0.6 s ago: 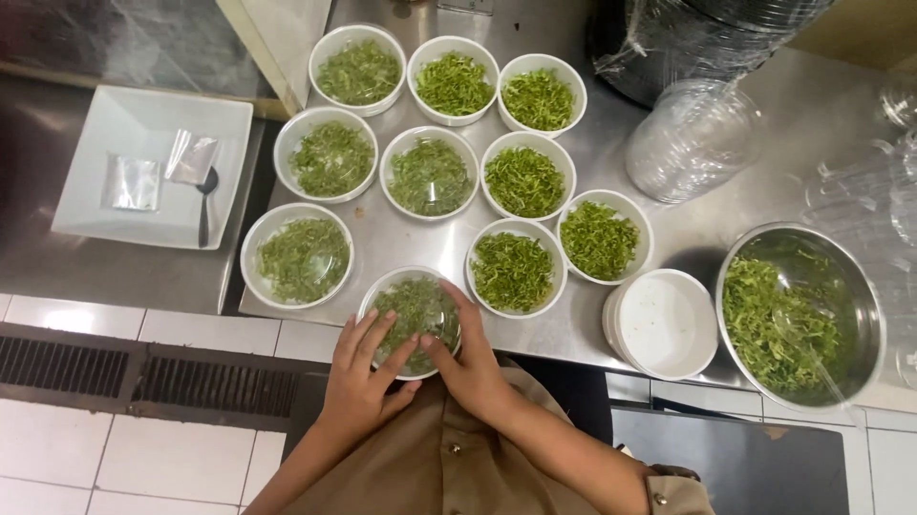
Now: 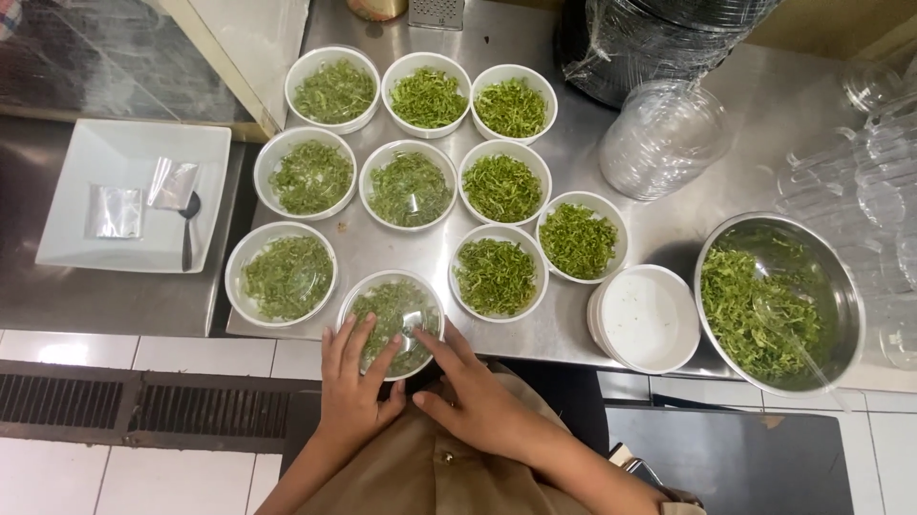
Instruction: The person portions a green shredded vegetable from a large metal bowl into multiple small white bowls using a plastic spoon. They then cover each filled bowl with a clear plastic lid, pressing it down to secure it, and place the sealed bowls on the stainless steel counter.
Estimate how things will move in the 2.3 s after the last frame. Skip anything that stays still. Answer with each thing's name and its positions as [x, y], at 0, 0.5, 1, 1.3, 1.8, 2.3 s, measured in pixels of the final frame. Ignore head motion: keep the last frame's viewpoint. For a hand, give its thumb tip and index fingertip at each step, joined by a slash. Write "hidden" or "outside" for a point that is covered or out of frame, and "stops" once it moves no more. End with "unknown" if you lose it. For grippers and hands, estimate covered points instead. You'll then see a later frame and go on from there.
white bowl of greens with clear lid: [391, 325] [391, 305] [394, 284] stops
uncovered white bowl of greens: [427, 96] [427, 96] [427, 96] [427, 96] [423, 91] [436, 60]
left hand: [404, 377]/[400, 338] [406, 359]/[402, 320] [412, 349]/[406, 307] [411, 344]/[407, 303] [411, 340]/[407, 297] [414, 332]/[408, 290]
right hand: [417, 398]/[415, 329] [492, 300]/[472, 261] [477, 136]/[462, 114] [457, 137]/[450, 121] [457, 127]/[449, 122] [462, 108]/[462, 103]

